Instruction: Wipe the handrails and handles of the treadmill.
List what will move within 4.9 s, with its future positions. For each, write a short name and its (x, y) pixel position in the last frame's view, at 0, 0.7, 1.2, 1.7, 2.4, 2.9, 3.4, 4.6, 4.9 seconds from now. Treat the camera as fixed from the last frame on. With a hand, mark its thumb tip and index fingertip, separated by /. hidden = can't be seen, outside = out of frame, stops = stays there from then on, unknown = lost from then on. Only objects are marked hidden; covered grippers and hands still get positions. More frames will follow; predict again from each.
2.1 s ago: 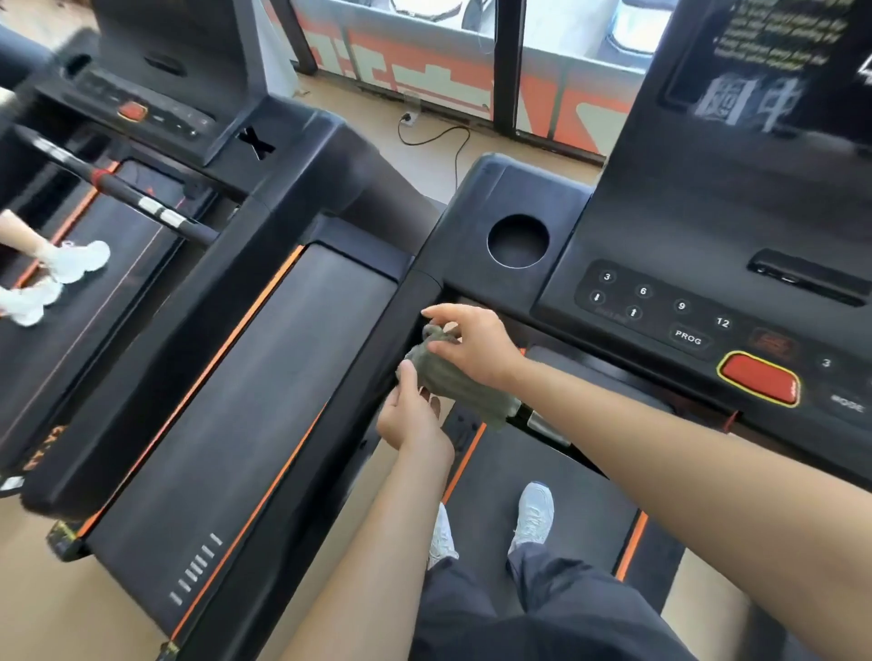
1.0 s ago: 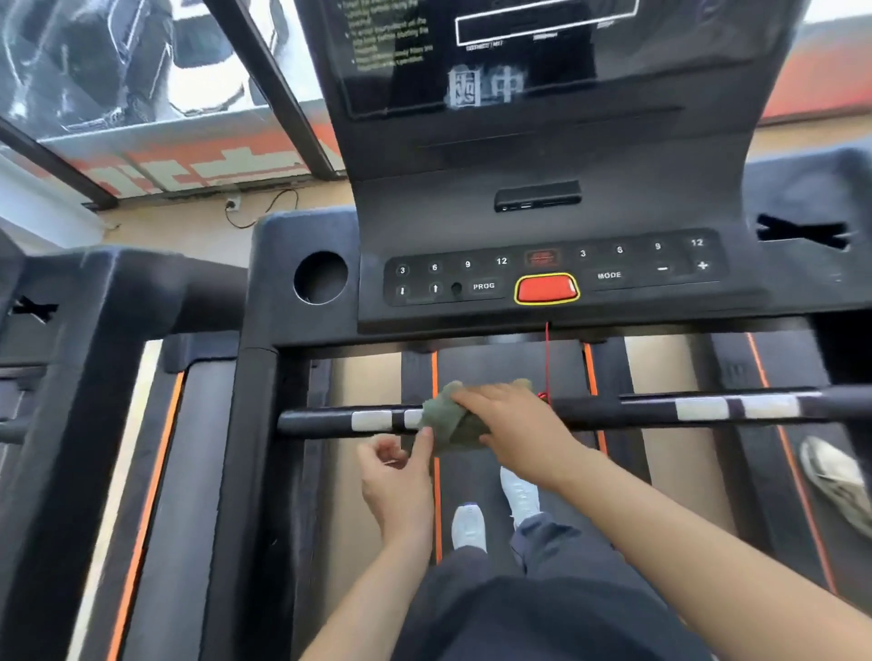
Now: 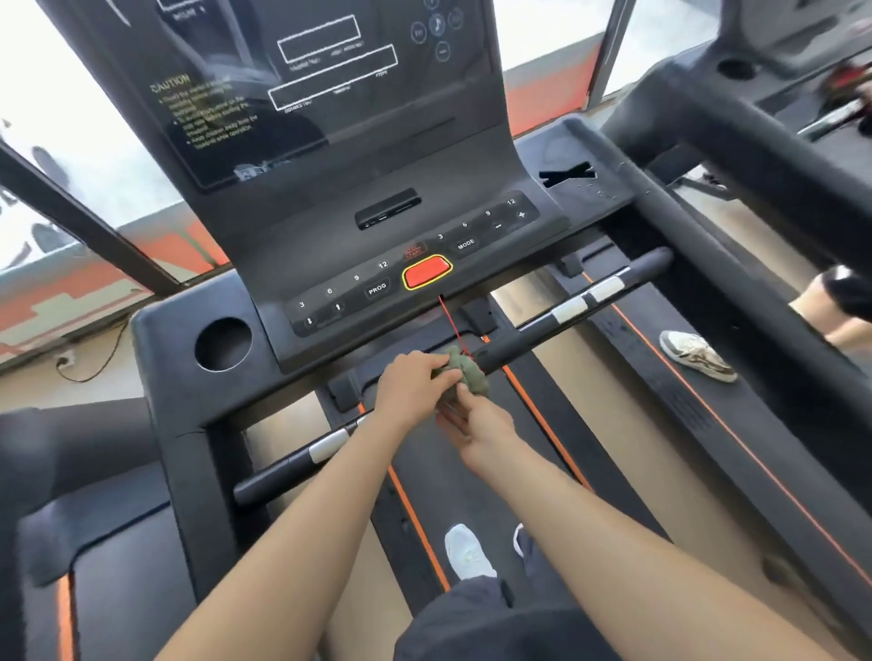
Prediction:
green cleaning cloth: (465, 373) (445, 381) (350, 440) (283, 473) (414, 407) (505, 353) (500, 350) (561, 322) (613, 291)
left hand: (455, 370)/(444, 385) (433, 386)/(430, 387) (322, 447)/(320, 434) (251, 486)/(246, 478) (402, 389)/(399, 378) (501, 326)/(510, 314) (485, 358)/(489, 342) (562, 297)/(561, 304) (618, 264)/(613, 275)
right hand: (454, 390)/(448, 390) (438, 398)/(434, 397) (368, 429)/(360, 438) (296, 461)/(290, 473) (432, 399)/(433, 394) (533, 353)/(539, 355) (493, 363)/(491, 358) (583, 322)/(568, 318) (633, 289)/(625, 287)

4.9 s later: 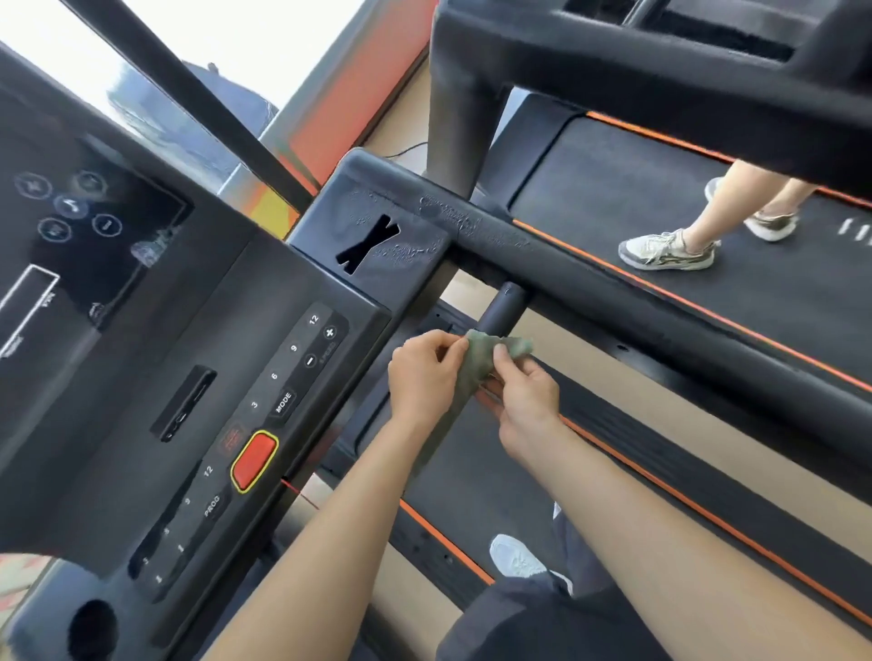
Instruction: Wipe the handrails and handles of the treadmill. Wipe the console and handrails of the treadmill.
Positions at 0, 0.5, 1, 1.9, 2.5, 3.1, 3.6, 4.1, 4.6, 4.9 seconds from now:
green cleaning cloth: (473, 367) (491, 340) (483, 346) (498, 337) (488, 346) (455, 410) (446, 406) (434, 323) (393, 255) (378, 224)
left hand: (461, 338)/(465, 348) (490, 272)/(493, 283) (509, 291)/(499, 311) (495, 339)/(499, 298) (488, 338)/(485, 304) (428, 380)/(430, 376) (439, 377)/(449, 374) (393, 289)/(392, 286) (340, 247)/(341, 237) (393, 272)/(381, 240)
right hand: (495, 351)/(489, 348) (529, 312)/(528, 318) (507, 326)/(525, 307) (494, 376)/(507, 336) (498, 348)/(517, 311) (487, 408)/(480, 400) (480, 374)/(462, 336) (466, 256)/(466, 261) (398, 215)/(380, 173) (418, 229)/(391, 198)

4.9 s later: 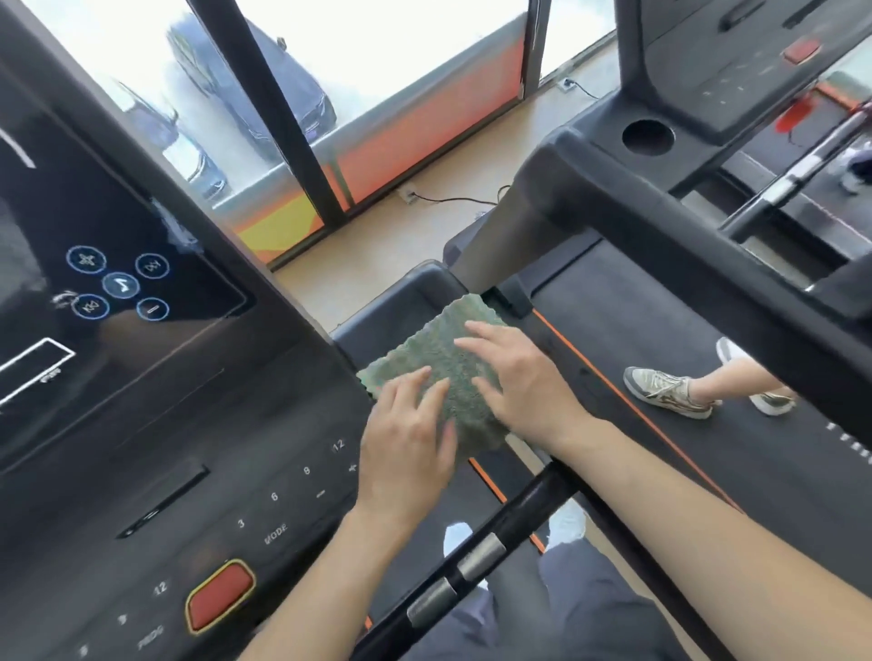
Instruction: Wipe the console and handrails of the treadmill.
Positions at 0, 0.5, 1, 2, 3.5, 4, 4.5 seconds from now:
green cleaning cloth: (440, 363) (421, 328) (417, 301) (447, 363) (542, 424) (563, 445) (693, 583)
left hand: (441, 422)/(438, 382) (457, 372)/(428, 329) (421, 322)/(397, 278) (461, 410)/(432, 366) (529, 440)/(564, 387) (552, 463)/(588, 411) (671, 609)/(720, 552)
right hand: (480, 381)/(462, 340) (460, 360)/(455, 305) (422, 311)/(419, 263) (472, 391)/(472, 341) (547, 459)/(579, 393) (565, 477)/(606, 417) (692, 634)/(742, 567)

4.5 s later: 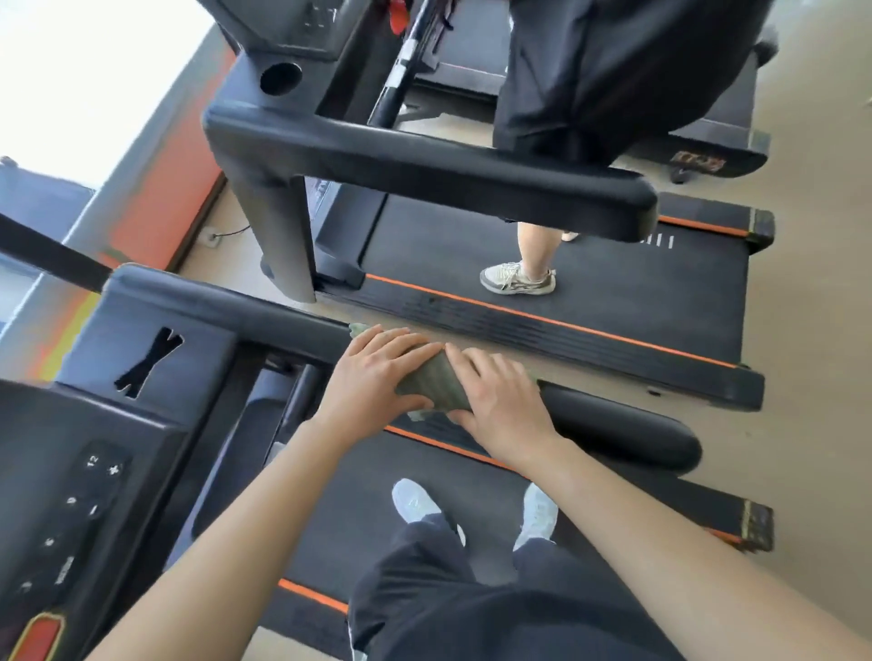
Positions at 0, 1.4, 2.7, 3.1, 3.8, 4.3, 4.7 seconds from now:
green cleaning cloth: (432, 377) (696, 466) (567, 403) (478, 377) (329, 336) (222, 306) (174, 298)
left hand: (429, 406)/(435, 345) (706, 467)/(695, 442) (553, 392)/(555, 382) (462, 351)/(467, 358) (306, 306)/(317, 314) (205, 283)/(214, 284) (157, 295)/(159, 263)
right hand: (451, 413)/(454, 346) (701, 510)/(707, 456) (568, 394)/(562, 386) (472, 365)/(470, 363) (322, 324)/(328, 326) (221, 302)/(233, 297) (148, 301)/(181, 285)

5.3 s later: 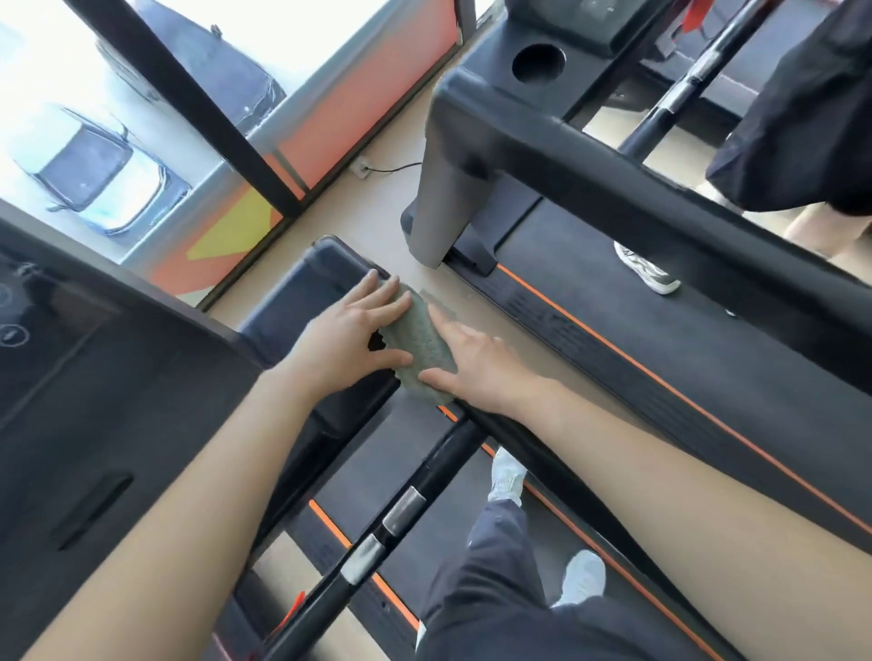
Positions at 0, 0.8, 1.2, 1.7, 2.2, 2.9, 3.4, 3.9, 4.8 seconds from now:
green cleaning cloth: (414, 341) (666, 554) outside outside outside (549, 534) (522, 479) (550, 508) (543, 504)
left hand: (415, 355)/(413, 287) (645, 583)/(645, 510) outside/(803, 635) outside outside (533, 533)/(537, 524) (523, 477)/(507, 455) (560, 505)/(541, 485) (576, 537)/(555, 491)
right hand: (420, 372)/(432, 301) (668, 603)/(690, 513) outside outside outside (666, 578)/(680, 508) (663, 576)/(669, 508) stops

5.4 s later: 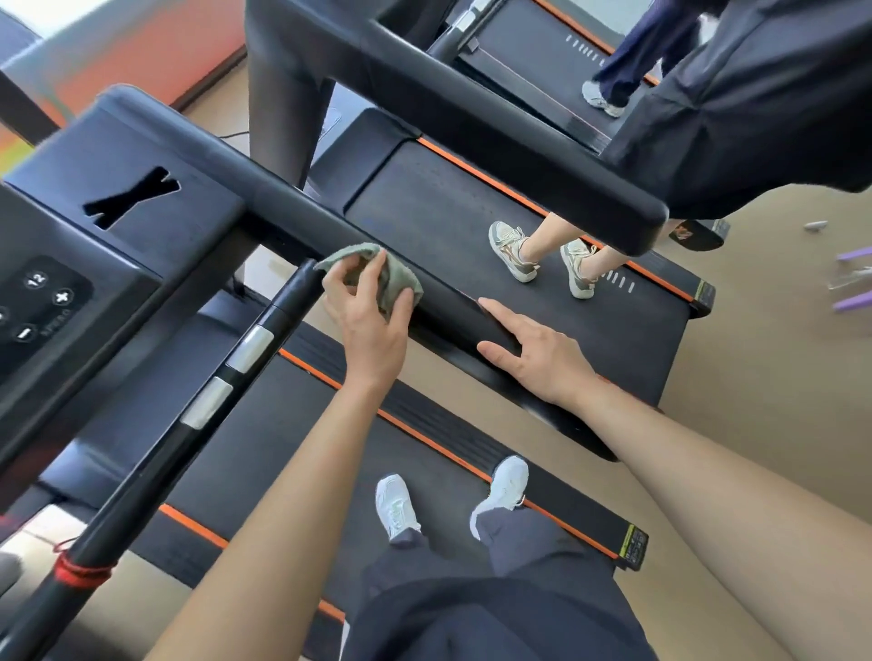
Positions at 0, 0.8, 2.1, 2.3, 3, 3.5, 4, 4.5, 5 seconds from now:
green cleaning cloth: (383, 274) (473, 346) (548, 409) (586, 430) (579, 494) (562, 444) (583, 453) (515, 411) (468, 381)
left hand: (404, 291)/(381, 256) (504, 355)/(485, 334) (563, 393)/(551, 385) (602, 414)/(591, 409) (577, 495)/(576, 487) (556, 442)/(560, 439) (562, 447)/(581, 446) (501, 406)/(516, 403) (457, 375)/(473, 372)
right hand: (484, 339)/(485, 296) (537, 360)/(523, 328) (551, 360)/(530, 339) (582, 381)/(555, 355) (615, 411)/(594, 379) (544, 395)/(541, 341) stops

